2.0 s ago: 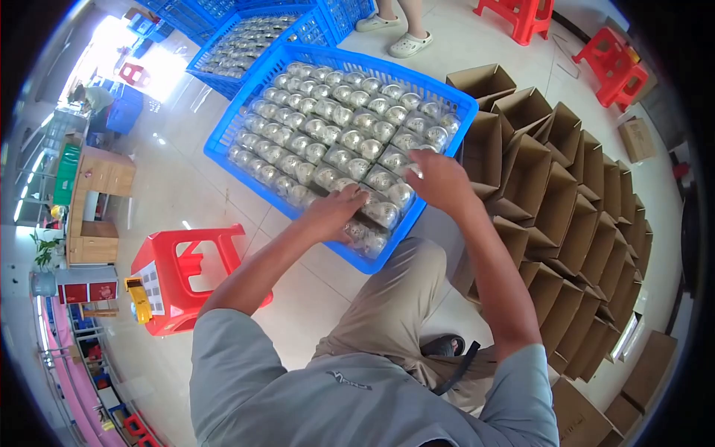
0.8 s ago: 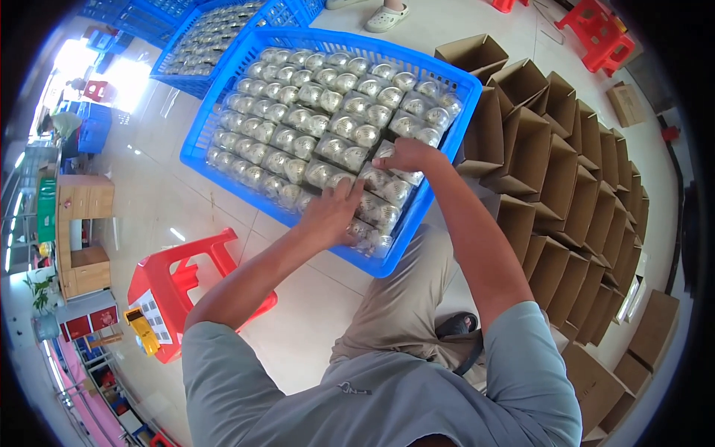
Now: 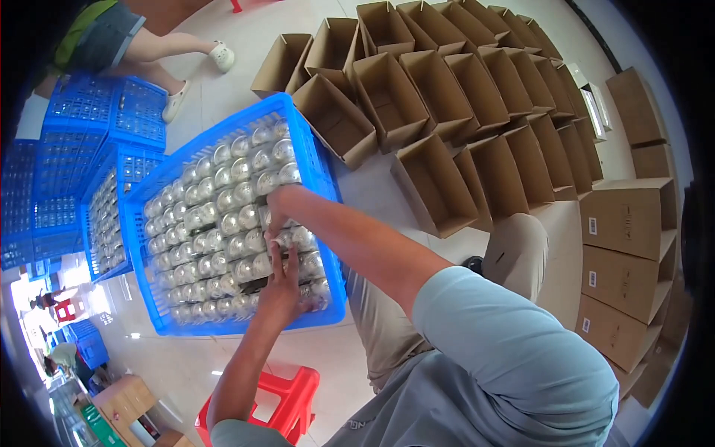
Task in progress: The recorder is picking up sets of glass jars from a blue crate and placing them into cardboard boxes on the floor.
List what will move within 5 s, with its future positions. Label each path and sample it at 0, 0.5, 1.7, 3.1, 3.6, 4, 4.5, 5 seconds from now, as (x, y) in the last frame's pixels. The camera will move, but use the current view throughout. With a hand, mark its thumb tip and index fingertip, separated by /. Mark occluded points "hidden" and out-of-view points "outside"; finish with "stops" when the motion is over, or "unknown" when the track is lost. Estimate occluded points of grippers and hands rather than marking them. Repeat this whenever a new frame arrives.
left hand: (311, 308)/(289, 247) (311, 278)/(297, 227) (300, 279)/(288, 227) (303, 275)/(273, 227) (279, 282)/(279, 277) (295, 290)/(292, 287) (301, 278)/(296, 273) (307, 194)/(292, 225)
right hand: (269, 246)/(283, 217) (271, 225)/(285, 196) (266, 218)/(286, 185) (289, 217)/(285, 179) (260, 154)/(255, 146) (266, 139)/(256, 118) (265, 152)/(260, 119) (262, 159)/(258, 125)

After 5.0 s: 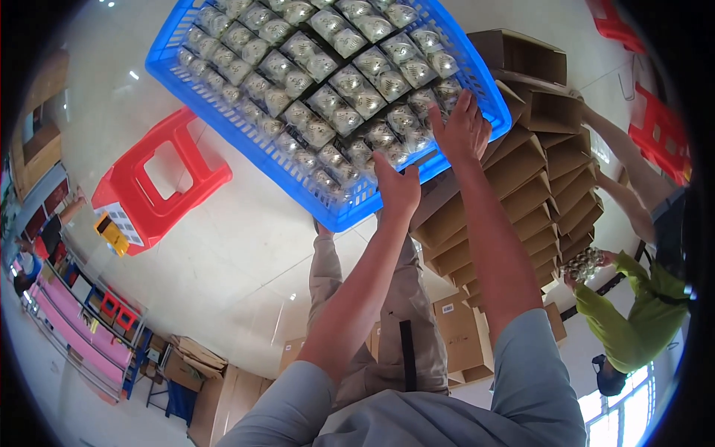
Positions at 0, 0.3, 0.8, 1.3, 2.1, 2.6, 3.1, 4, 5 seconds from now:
bunch of clear packs of silvery jars: (413, 121) (419, 121) (421, 120) (438, 152) (452, 343) (480, 313) (465, 293) (474, 283) (474, 283)
left hand: (410, 167)/(371, 152) (424, 150)/(379, 147) (401, 136)/(396, 136) (392, 203)/(390, 189) (440, 373)/(444, 354) (497, 344)/(510, 331) (490, 323)/(500, 311) (447, 312)/(451, 302) (346, 212)/(334, 196)
right hand: (432, 107)/(468, 91) (444, 93)/(469, 89) (438, 87)/(455, 83) (480, 129)/(500, 129) (469, 375)/(480, 365) (480, 349)/(475, 339) (468, 330)/(463, 320) (458, 310)/(458, 310) (439, 107)/(456, 86)

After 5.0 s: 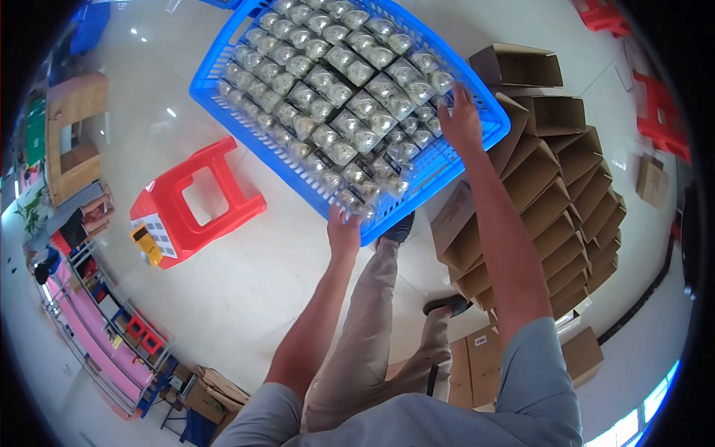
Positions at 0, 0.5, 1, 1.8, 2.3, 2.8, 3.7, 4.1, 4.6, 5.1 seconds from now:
bunch of clear packs of silvery jars: (371, 183) (371, 183) (375, 187) (381, 172) (388, 163) (369, 220) (501, 348) (494, 333) (491, 338) (494, 340)
left hand: (355, 216)/(344, 202) (363, 208)/(340, 200) (369, 212)/(339, 206) (363, 191)/(329, 203) (354, 180)/(353, 176) (331, 267)/(329, 250) (510, 364)/(529, 345) (507, 350)/(516, 330) (503, 351)/(518, 332) (512, 354)/(523, 333)
right hand: (438, 103)/(450, 82) (435, 81)/(401, 55) (461, 101)/(429, 67) (398, 164)/(406, 124) (392, 158)/(407, 132) (412, 271)/(446, 205) (493, 374)/(488, 368) (488, 355)/(480, 352) (485, 361)/(479, 354) (492, 362)/(485, 352)

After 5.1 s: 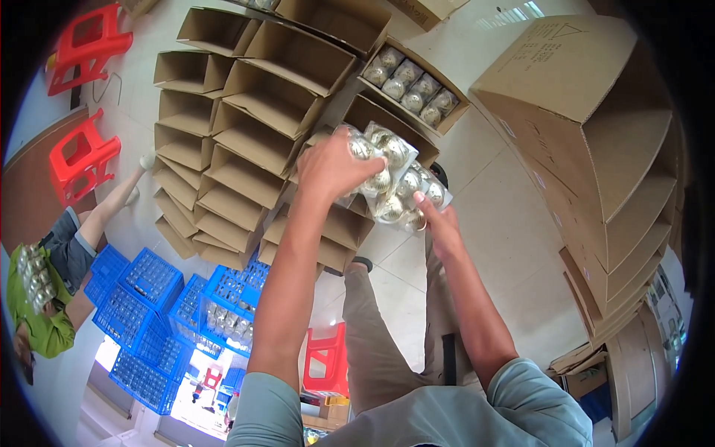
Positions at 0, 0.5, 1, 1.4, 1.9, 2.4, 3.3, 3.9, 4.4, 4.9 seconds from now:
bunch of clear packs of silvery jars: (385, 177) (400, 150) (398, 143) (390, 145) (382, 131) stops
bunch of clear packs of silvery jars: (209, 360) (209, 360) (209, 360) (209, 360) (209, 360) (209, 360) (209, 360) (207, 346) (198, 352) (230, 356)
left hand: (380, 165)/(339, 128) (386, 130)/(361, 110) (383, 131)/(364, 113) (373, 146)/(343, 113) (358, 174)/(349, 156) (341, 290)/(337, 281) (244, 330)/(243, 324) (224, 322)/(236, 315) (236, 347)/(239, 342) (259, 365)/(231, 340)
right hand: (419, 195)/(418, 186) (429, 161)/(425, 166) (425, 159)/(429, 156) (409, 160)/(419, 150) (414, 167)/(423, 162) (404, 178)/(407, 180) (197, 300)/(183, 293) (202, 308)/(195, 292) (208, 345)/(192, 321) (280, 371)/(284, 323)

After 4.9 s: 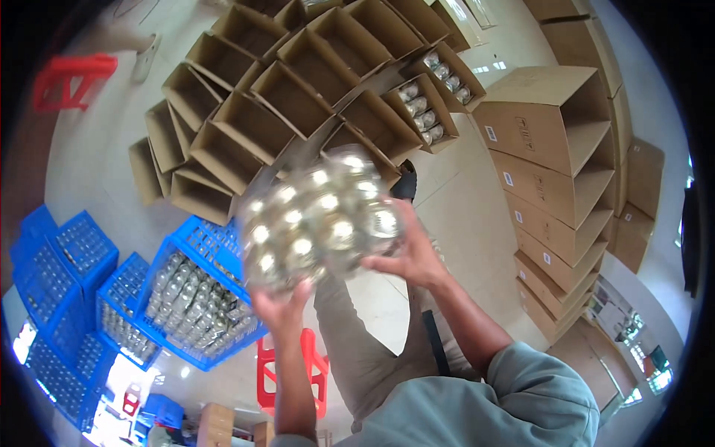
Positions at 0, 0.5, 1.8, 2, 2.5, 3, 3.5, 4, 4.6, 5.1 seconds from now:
bunch of clear packs of silvery jars: (318, 221) (408, 135) (352, 175) stops
left hand: (306, 284)/(257, 255) (380, 153)/(360, 114) (366, 206)/(358, 198) (332, 277)/(326, 281) (280, 305)/(277, 305) (271, 310)/(272, 308) (273, 299)/(274, 298) (275, 302)/(275, 299) (269, 317)/(271, 313) (269, 304)/(269, 300)
right hand: (364, 265)/(382, 196) (404, 178)/(404, 170) (419, 136)/(425, 139) (392, 169)/(394, 167) (390, 183)/(388, 182) (366, 152)/(367, 149) (379, 150)/(379, 144) (380, 160)/(379, 155) (376, 165)/(372, 162) (381, 166)/(375, 162)

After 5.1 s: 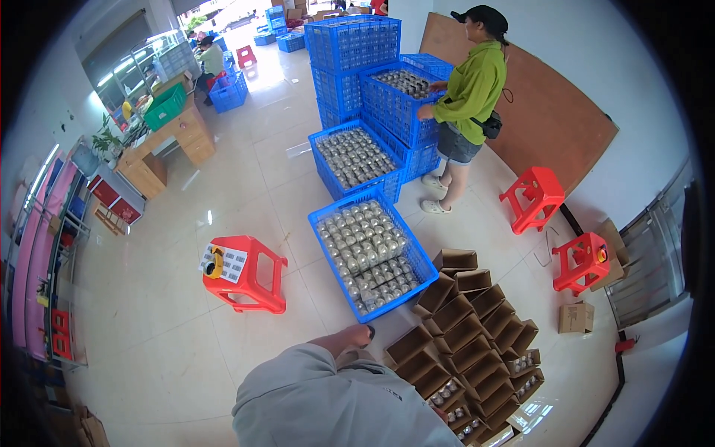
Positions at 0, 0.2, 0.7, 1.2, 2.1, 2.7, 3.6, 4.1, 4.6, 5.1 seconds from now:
small clear pack of silvery jars: hidden hidden hidden hidden hidden hidden hidden (361, 316) (361, 316) (344, 309)
left hand: (366, 343)/(364, 342) (365, 343)/(364, 341) (369, 345)/(369, 346) (337, 317)/(336, 318) (374, 174)/(366, 143) (371, 109)/(377, 88) (325, 351)/(327, 349) (320, 314)/(320, 314) (345, 258)/(345, 244) (336, 306)/(339, 298)
right hand: (423, 414)/(424, 411) (431, 391)/(431, 390) (433, 411)/(432, 414) (405, 380)/(404, 381) outside (366, 436)/(366, 435) (376, 446)/(374, 445) (372, 401)/(378, 399) (357, 329)/(372, 325) (344, 314)/(354, 308)

